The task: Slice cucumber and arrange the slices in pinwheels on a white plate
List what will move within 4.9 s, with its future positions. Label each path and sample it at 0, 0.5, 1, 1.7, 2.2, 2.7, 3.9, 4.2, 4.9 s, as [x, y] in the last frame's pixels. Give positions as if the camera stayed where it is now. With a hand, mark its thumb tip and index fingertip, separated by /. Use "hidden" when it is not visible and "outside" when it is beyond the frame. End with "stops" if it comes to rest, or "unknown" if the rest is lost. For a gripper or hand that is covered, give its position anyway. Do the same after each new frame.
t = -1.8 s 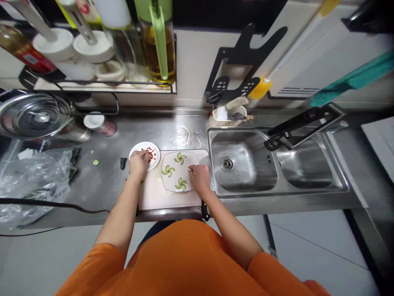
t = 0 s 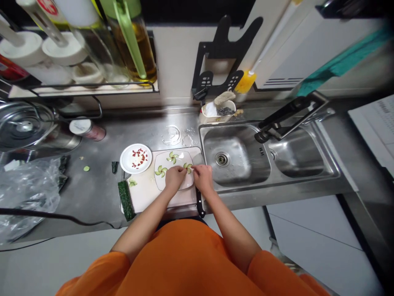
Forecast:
left hand: [185, 170]/[185, 173] [186, 168]/[186, 172] [186, 168]/[186, 172] [186, 167]/[186, 172] [176, 166]/[177, 168] [139, 159]/[138, 160] [173, 184]/[174, 184] stops
right hand: [196, 170]/[190, 167] [195, 169]/[187, 165] [195, 169]/[186, 165] [194, 169]/[186, 165] [195, 167]/[189, 164] [191, 168]/[187, 167] [184, 182]/[179, 181] [181, 185]/[176, 183] [181, 186]/[175, 183]

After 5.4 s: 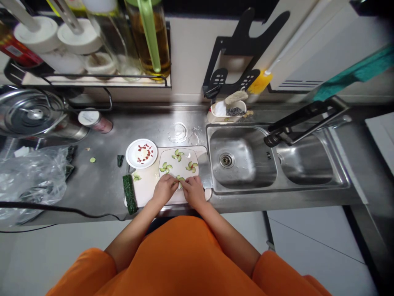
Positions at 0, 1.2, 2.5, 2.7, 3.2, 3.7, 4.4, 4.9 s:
left hand: [177, 182]/[178, 183] [178, 182]/[178, 182] [175, 173]/[176, 173] [174, 172]/[175, 171] [172, 174]/[173, 174] [176, 181]/[178, 179] stops
right hand: [184, 185]/[179, 182] [184, 184]/[179, 180] [184, 179]/[184, 181] [183, 175]/[184, 177] [183, 174]/[183, 177] [181, 180]/[181, 182] stops

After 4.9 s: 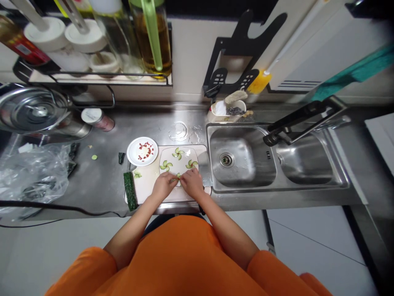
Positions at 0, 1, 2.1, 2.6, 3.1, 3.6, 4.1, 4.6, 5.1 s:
left hand: [176, 179]/[178, 179] [176, 180]/[178, 179] [171, 179]/[179, 174] [172, 179]/[179, 175] [159, 176]/[163, 171] [162, 179]/[160, 174] [166, 177]/[165, 177] [166, 177]/[164, 175] [164, 175]/[161, 174]
right hand: [181, 178]/[181, 180] [182, 179]/[183, 181] [186, 179]/[183, 178] [186, 179]/[183, 178] [196, 178]/[193, 175] [199, 178]/[197, 174] [198, 178]/[198, 172] [199, 177]/[198, 171] [195, 173]/[199, 167]

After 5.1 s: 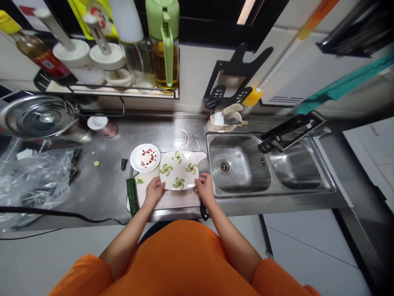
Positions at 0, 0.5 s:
right hand: [196, 179]/[200, 173] [190, 178]/[192, 171]

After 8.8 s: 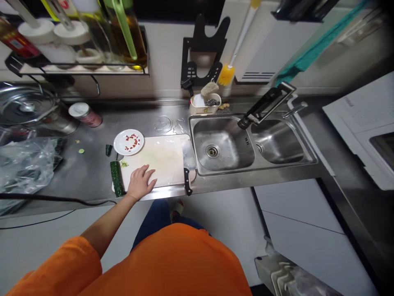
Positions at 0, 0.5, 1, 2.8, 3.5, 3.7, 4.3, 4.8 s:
empty white square plate: hidden hidden [254, 221] [165, 121] stops
long dark green cucumber piece: [117, 178] [117, 178] [117, 178] [117, 178] [117, 178] [117, 174] [125, 173] [158, 168]
kitchen knife with black handle: [186, 167] [186, 167] [186, 167] [186, 167] [186, 167] [186, 167] [187, 162] [190, 158]
left hand: [155, 179]/[154, 170] [155, 179]/[155, 171] [156, 179]/[156, 170] [157, 178]/[157, 170] [141, 172]/[142, 164] [125, 169]/[116, 163] [131, 171]/[123, 165] [162, 167]/[165, 160]

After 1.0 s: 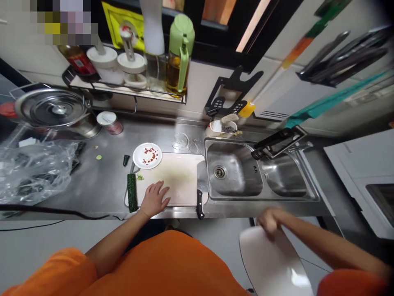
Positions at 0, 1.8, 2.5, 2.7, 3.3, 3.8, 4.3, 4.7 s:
empty white square plate: [275, 265] [182, 139] stops
long dark green cucumber piece: [132, 192] [132, 192] [132, 192] [132, 188] [139, 188] [172, 186] [169, 183] [169, 183]
kitchen knife with black handle: [200, 188] [200, 188] [200, 188] [200, 188] [200, 183] [205, 181] [188, 183] [186, 180]
left hand: [168, 198]/[169, 188] [169, 197]/[169, 187] [156, 190]/[158, 182] [140, 184]/[132, 177] [146, 186]/[138, 179] [176, 187]/[179, 179] [176, 185]/[176, 175] [176, 184]/[178, 174]
right hand: [244, 187]/[244, 190] [188, 146]/[193, 146] [190, 146]/[198, 141] [201, 144]/[205, 145] [195, 195]/[199, 188] [206, 195]/[205, 185] [194, 196]/[190, 187] [191, 190]/[189, 188]

